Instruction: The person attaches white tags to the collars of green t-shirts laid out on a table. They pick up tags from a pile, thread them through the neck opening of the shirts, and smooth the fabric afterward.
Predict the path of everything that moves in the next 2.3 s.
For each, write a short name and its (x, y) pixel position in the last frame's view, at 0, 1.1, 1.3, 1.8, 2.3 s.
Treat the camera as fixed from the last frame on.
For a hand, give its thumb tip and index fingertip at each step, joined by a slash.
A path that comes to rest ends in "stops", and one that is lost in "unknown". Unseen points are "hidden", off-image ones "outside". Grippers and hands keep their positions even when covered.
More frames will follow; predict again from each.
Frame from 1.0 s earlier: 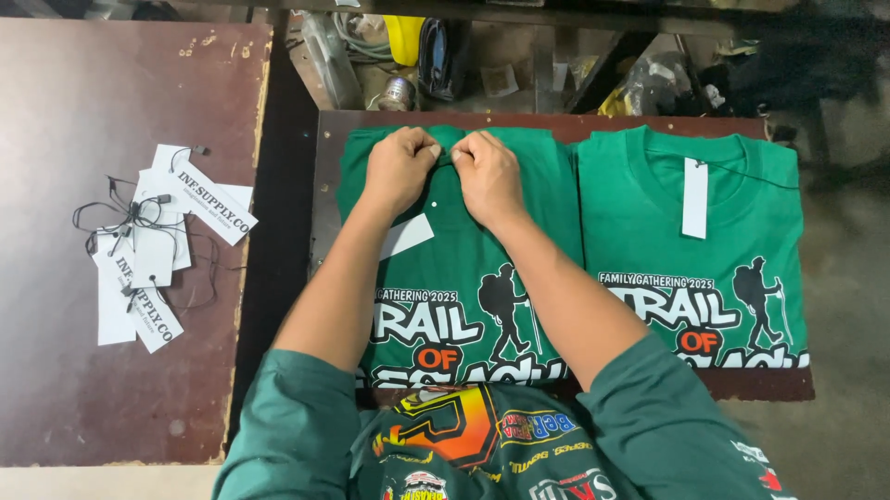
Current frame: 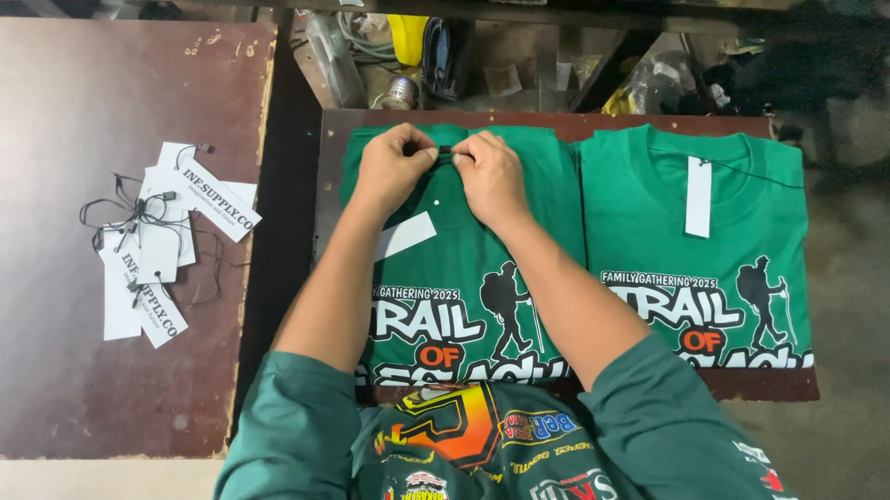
white hang tag with black string: (406, 235) (407, 234) (408, 234) (411, 233) (419, 220)
right hand: (457, 158)/(458, 156) (456, 156)/(456, 154) (458, 156)/(456, 155) (452, 153)/(455, 157) (495, 133)/(493, 135)

